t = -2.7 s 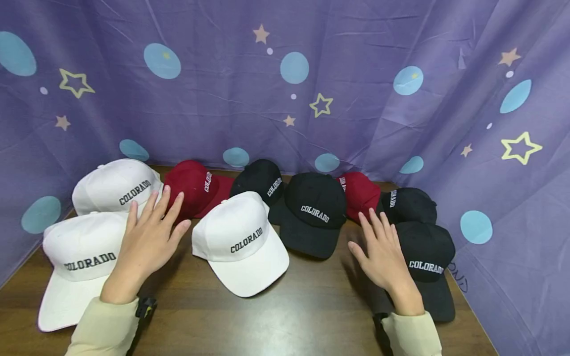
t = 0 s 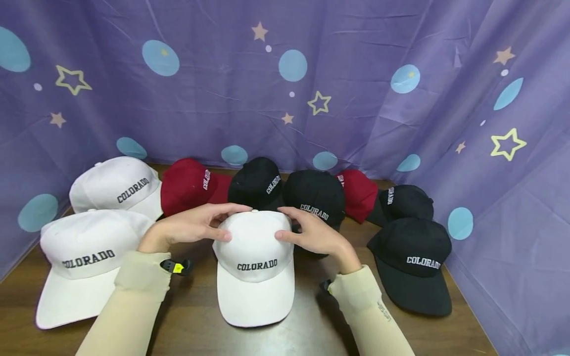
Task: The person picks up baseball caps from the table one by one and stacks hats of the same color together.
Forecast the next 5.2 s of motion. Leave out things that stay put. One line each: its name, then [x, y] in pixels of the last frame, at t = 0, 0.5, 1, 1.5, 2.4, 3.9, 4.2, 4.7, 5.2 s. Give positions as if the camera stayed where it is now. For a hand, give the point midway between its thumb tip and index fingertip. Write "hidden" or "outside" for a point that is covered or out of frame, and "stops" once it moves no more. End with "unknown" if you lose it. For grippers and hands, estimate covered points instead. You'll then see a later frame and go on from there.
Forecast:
white baseball cap: [255, 265] [267, 263] [267, 266] [256, 265] stops
white baseball cap: [87, 263] [87, 263] [87, 263] [87, 263] [87, 263] [109, 285] [128, 281] [164, 269] [231, 264]
left hand: [236, 224] [247, 221] [246, 221] [235, 221] [130, 189] [76, 244] [89, 241] [120, 229] [200, 223]
right hand: [271, 222] [284, 228] [285, 232] [275, 227] [275, 211] [247, 232] [248, 229] [253, 221] [262, 227]

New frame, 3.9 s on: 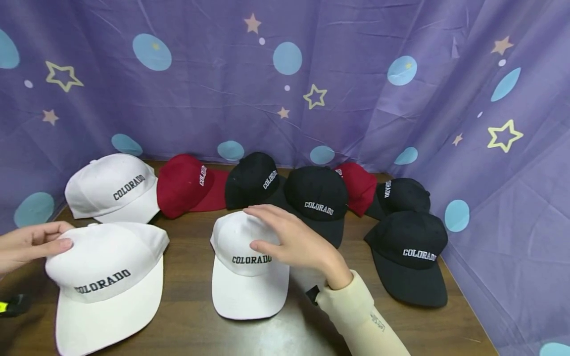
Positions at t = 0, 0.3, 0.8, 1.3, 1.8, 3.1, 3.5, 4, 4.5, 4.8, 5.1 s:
white baseball cap: [107, 283] [125, 279] [159, 267] [225, 261] [251, 264] [250, 261] [250, 261] [249, 265] stops
left hand: [72, 242] [85, 240] [115, 228] [194, 220] [224, 220] [225, 221] [226, 222] [227, 225] [229, 225] [227, 223] [219, 213]
right hand: [242, 228] [244, 226] [248, 218] [257, 223] [279, 226] [278, 225] [281, 227] [282, 232] [285, 232] [285, 229] [287, 222]

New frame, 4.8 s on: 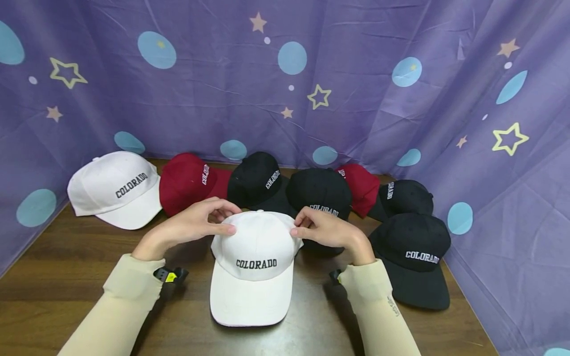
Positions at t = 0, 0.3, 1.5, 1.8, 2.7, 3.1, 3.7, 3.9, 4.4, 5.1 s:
white baseball cap: [117, 189] [117, 189] [117, 189] [117, 189] [117, 189] [121, 198] [107, 192] [91, 189] [116, 182] [224, 240]
left hand: [230, 222] [222, 213] [117, 159] [89, 164] [67, 187] [69, 188] [71, 178] [55, 170] [59, 159] [171, 196]
right hand: [288, 230] [291, 223] [276, 209] [268, 211] [239, 233] [240, 233] unknown

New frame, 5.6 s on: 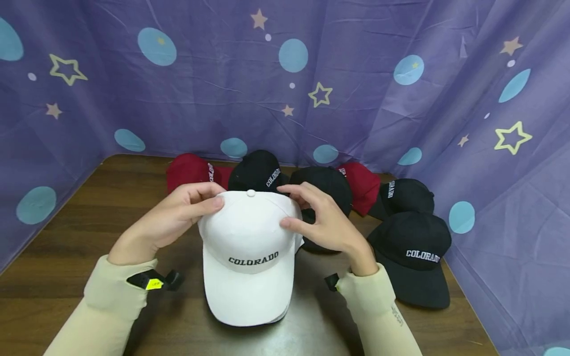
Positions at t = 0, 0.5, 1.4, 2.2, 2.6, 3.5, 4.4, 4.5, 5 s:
white baseball cap: [249, 256] [254, 261] [253, 267] [258, 264] [260, 260] [256, 264] stops
black baseball cap: [327, 188] [327, 188] [327, 188] [327, 188] [327, 188] [327, 188] [321, 207] [323, 207] [335, 201]
left hand: [219, 204] [229, 209] [232, 222] [238, 221] [240, 218] [242, 207] [252, 212] stops
right hand: [273, 207] [276, 220] [278, 228] [282, 225] [283, 223] [342, 178] [347, 187] [347, 188] [358, 181]

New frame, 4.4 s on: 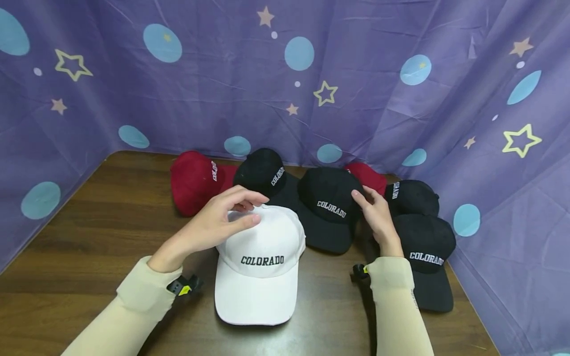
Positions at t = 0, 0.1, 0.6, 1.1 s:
black baseball cap: [329, 209] [330, 209] [345, 203] hidden
right hand: [351, 188] [351, 189] [362, 182] unknown

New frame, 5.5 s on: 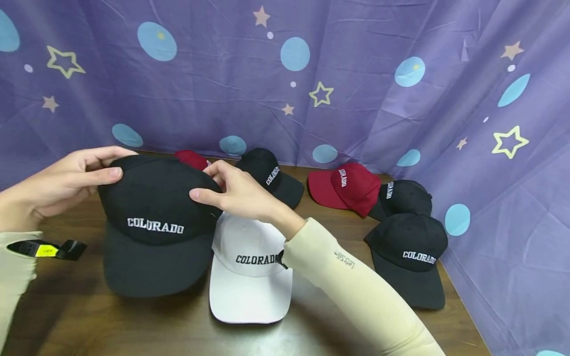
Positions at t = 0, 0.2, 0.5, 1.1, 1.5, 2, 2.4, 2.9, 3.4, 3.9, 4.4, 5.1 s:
black baseball cap: [159, 224] [151, 227] [146, 235] [141, 245] [144, 247] [147, 249] [144, 251] [144, 251] [149, 253] stops
left hand: [126, 166] [121, 170] [118, 178] [117, 192] [122, 198] [125, 201] [123, 204] [122, 201] [126, 174] [187, 164] [226, 168] [229, 168]
right hand: [192, 185] [185, 189] [179, 198] [172, 210] [174, 213] [172, 217] [167, 221] [168, 217] [213, 186] [274, 173] [301, 177] [308, 184]

